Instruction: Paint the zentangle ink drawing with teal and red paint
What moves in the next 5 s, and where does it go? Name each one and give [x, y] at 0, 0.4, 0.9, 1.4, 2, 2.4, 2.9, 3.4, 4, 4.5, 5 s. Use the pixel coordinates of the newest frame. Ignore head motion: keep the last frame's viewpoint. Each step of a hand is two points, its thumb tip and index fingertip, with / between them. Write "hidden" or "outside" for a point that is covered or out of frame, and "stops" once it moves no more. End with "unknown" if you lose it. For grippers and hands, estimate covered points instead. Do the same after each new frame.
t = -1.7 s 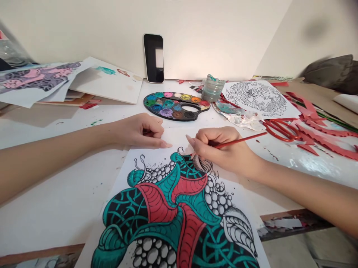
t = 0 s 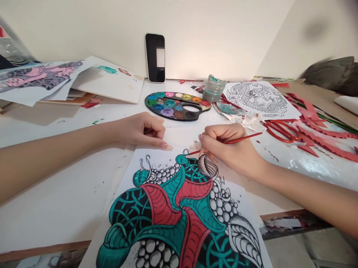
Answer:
right hand: [198, 141]/[223, 152] [199, 139]/[222, 152] [199, 139]/[223, 150] [198, 137]/[221, 151] [199, 139]/[224, 150] [197, 135]/[220, 149] [195, 139]/[218, 153] [193, 138]/[216, 153] [191, 136]/[217, 153] [194, 136]/[217, 153] [194, 134]/[216, 153]

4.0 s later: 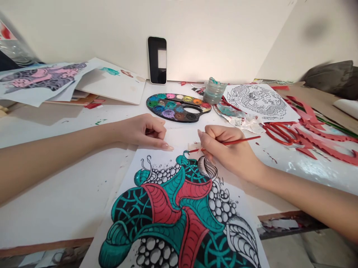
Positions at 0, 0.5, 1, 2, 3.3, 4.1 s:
thin red paintbrush: [224, 144] [223, 144] [224, 145] [203, 105] [181, 92] [216, 109]
left hand: [168, 148]/[149, 145] [167, 148]/[150, 145] [168, 148]/[149, 145] [168, 142]/[146, 137] [166, 140]/[151, 129] [165, 143]/[150, 133]
right hand: [191, 137]/[217, 154] [194, 137]/[217, 154] [194, 136]/[216, 154] [186, 86]/[190, 114] [167, 79]/[174, 95] [178, 96]/[204, 135]

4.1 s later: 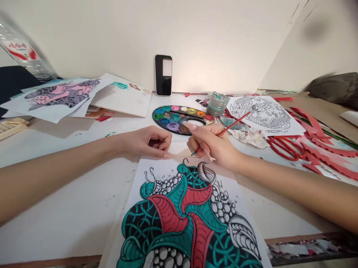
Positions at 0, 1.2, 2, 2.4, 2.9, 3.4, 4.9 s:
thin red paintbrush: [220, 133] [208, 137] [208, 137] [208, 137] [208, 136] [208, 136] [207, 131]
left hand: [171, 158]/[157, 148] [170, 158]/[153, 154] [170, 157]/[153, 154] [169, 157]/[153, 155] [170, 158]/[153, 154] [171, 157]/[154, 154] [163, 151]/[149, 157]
right hand: [185, 121]/[209, 154] [178, 150]/[205, 152] [185, 149]/[206, 147] [184, 150]/[206, 147] [184, 148]/[205, 148] [183, 148]/[205, 147] [182, 143]/[202, 146]

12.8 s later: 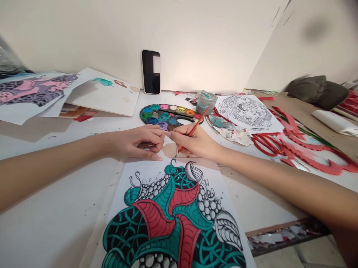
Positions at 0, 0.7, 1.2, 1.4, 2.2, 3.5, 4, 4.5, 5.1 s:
thin red paintbrush: [192, 132] [248, 13] [214, 83] [208, 84] [240, 67] [238, 100] [233, 95] [231, 95] [232, 65]
left hand: [160, 159]/[146, 153] [160, 157]/[147, 153] [161, 158]/[147, 153] [161, 158]/[147, 153] [161, 158]/[147, 153] [160, 143]/[154, 143] [162, 136]/[158, 142] [162, 135]/[160, 143] [158, 131]/[159, 139]
right hand: [162, 139]/[183, 147] [218, 8]/[227, 37] [204, 84]/[213, 87] [204, 81]/[210, 85] [239, 57]/[246, 64] [229, 101]/[246, 96] [227, 93]/[241, 93] [226, 88]/[238, 94] [237, 56]/[248, 65]

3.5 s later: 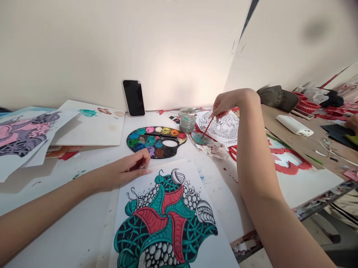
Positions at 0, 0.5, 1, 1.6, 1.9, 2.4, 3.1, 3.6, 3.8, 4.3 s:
thin red paintbrush: [211, 121] [207, 117] [205, 120] [201, 96] [196, 106] [199, 112] [203, 121] [202, 122] [202, 117] [149, 123]
left hand: [148, 171]/[143, 170] [149, 165]/[146, 170] [149, 164]/[148, 171] [145, 161]/[146, 167] [144, 162]/[145, 165] [145, 163]/[145, 168] [143, 163]/[146, 173] [143, 167]/[142, 180] stops
right hand: [205, 122]/[217, 117] [202, 117]/[213, 115] [199, 115]/[210, 118] [203, 90]/[213, 96] [196, 104]/[203, 106] unknown

